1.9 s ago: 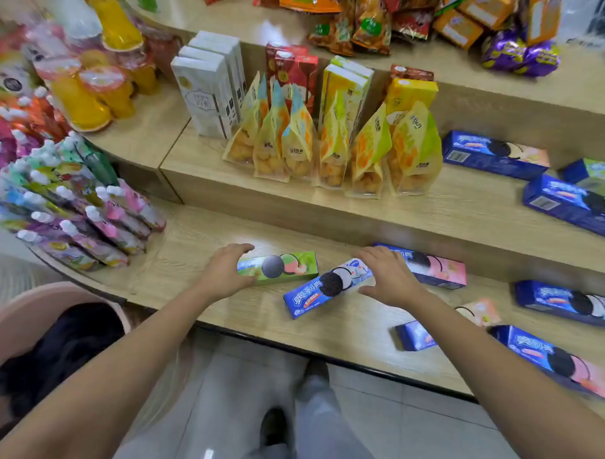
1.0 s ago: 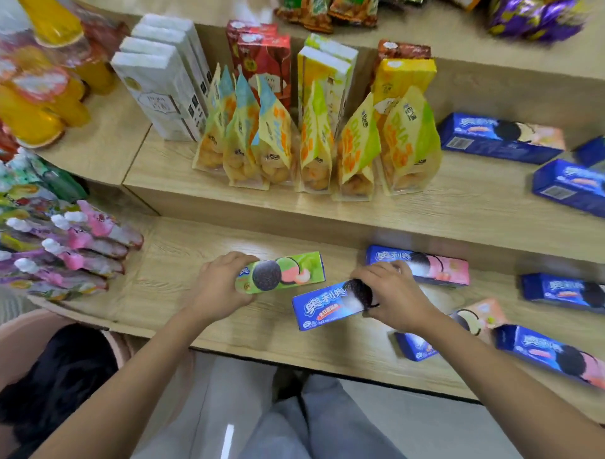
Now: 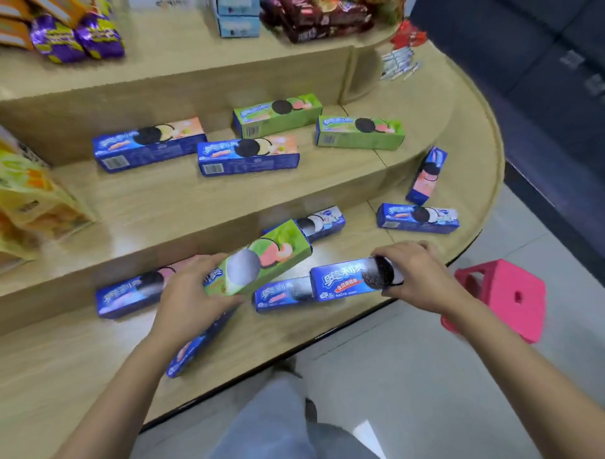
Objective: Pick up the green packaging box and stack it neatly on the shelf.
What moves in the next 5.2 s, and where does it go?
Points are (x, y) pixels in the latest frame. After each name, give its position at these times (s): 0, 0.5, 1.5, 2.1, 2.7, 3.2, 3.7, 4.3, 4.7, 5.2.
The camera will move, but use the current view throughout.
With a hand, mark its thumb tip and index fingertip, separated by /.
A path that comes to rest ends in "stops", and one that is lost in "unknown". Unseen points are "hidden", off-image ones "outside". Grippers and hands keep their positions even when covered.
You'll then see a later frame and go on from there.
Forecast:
green Oreo box: (255, 262) (253, 215) (263, 199) (310, 100) (374, 151) (366, 153) (361, 152) (322, 153) (302, 146) (297, 146)
blue and white Oreo box: (357, 277) (311, 260) (307, 252) stops
green Oreo box: (360, 133) (360, 133) (360, 133) (360, 133) (360, 133) (360, 133) (360, 130) (314, 131) (293, 125) (288, 125)
left hand: (247, 298)/(235, 255) (248, 239)/(236, 206) (262, 217)/(244, 188) (298, 113)/(286, 83) (358, 158)/(357, 134) (352, 157)/(328, 103) (341, 162)/(321, 125) (307, 168)/(285, 128) (289, 163)/(266, 130) (283, 164)/(262, 131)
right hand: (382, 293)/(372, 255) (332, 258)/(321, 230) (318, 231)/(307, 210) (341, 109)/(334, 74) (395, 162)/(397, 135) (387, 167)/(412, 131) (386, 160)/(397, 129) (351, 165)/(353, 122) (331, 155)/(330, 115) (325, 153)/(324, 118)

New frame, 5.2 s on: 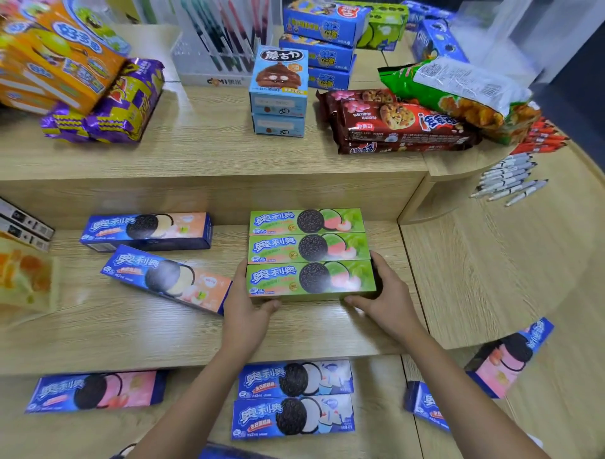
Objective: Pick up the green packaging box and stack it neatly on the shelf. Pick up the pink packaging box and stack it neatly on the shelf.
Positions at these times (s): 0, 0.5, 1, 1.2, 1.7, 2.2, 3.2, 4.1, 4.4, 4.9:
green Oreo box: (309, 248) (321, 241) stops
blue and peach Oreo box: (167, 279) (167, 279) (167, 279) (167, 279) (145, 270) (145, 258) stops
blue and pink Oreo box: outside outside outside outside outside outside outside (72, 456) (76, 433) (82, 423)
left hand: (280, 305)/(263, 261) (260, 310)/(257, 264) (94, 320)/(77, 287) (111, 303)/(100, 267) (102, 295)/(88, 268) (94, 291)/(85, 263) outside/(126, 448) outside outside outside
right hand: (345, 302)/(360, 252) (347, 301)/(376, 249) (219, 320)/(222, 293) (208, 328)/(220, 296) (176, 302)/(182, 271) (175, 285)/(179, 254) outside outside/(83, 433) outside/(87, 417) (101, 448)/(97, 406)

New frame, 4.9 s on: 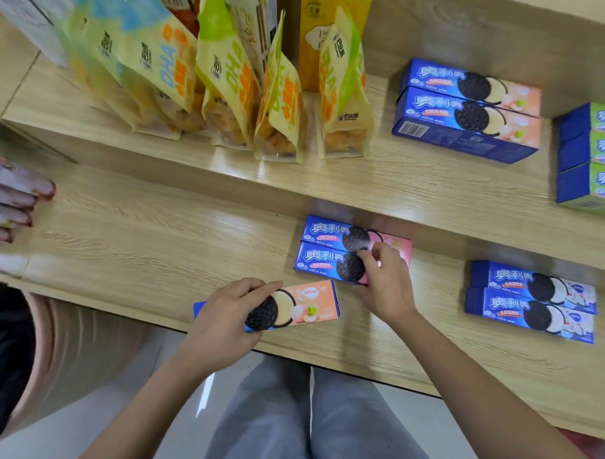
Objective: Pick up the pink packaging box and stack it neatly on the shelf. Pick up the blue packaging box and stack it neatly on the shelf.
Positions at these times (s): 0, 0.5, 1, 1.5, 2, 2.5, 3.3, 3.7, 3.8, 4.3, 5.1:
blue and peach Oreo box: (268, 308) (355, 252) (458, 181) (455, 168) (455, 157) (449, 152) stops
left hand: (257, 329)/(280, 282) (351, 273)/(380, 219) (446, 194)/(485, 155) (428, 178)/(412, 120) (433, 171)/(409, 117) (447, 203)/(465, 181) outside outside outside outside outside
right hand: (364, 289)/(363, 255) (437, 295)/(449, 225) (511, 216)/(535, 181) (504, 191)/(516, 167) (500, 186)/(525, 149) (551, 248)/(569, 227) outside outside outside outside outside

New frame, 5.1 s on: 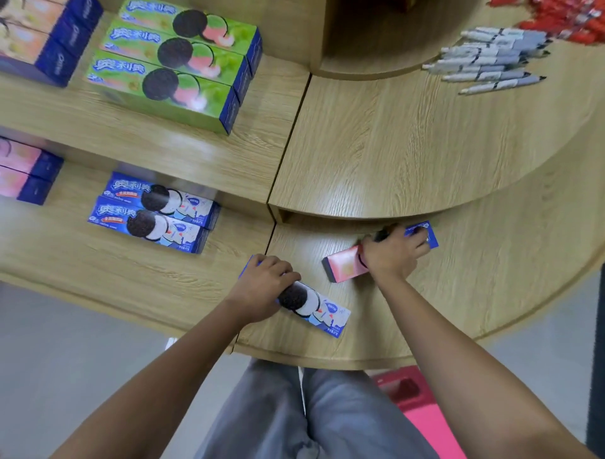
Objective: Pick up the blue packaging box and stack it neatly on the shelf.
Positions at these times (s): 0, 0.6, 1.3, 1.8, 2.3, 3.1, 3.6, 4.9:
blue and white Oreo box: (298, 298) (300, 305) (171, 329) (147, 290) (170, 263) (148, 256) (153, 256) (153, 256)
blue and pink Oreo box: (380, 252) (401, 283) (216, 263) (132, 247) (197, 233) (137, 222) outside outside
left hand: (274, 307)/(292, 282) (281, 322)/(294, 289) (122, 367)/(121, 326) (87, 314)/(97, 278) (121, 273)/(130, 241) (82, 244)/(89, 211) outside outside
right hand: (371, 239)/(393, 235) (391, 302)/(416, 290) (236, 301)/(239, 262) (142, 285)/(156, 245) (195, 272)/(210, 237) (131, 259)/(155, 224) outside outside

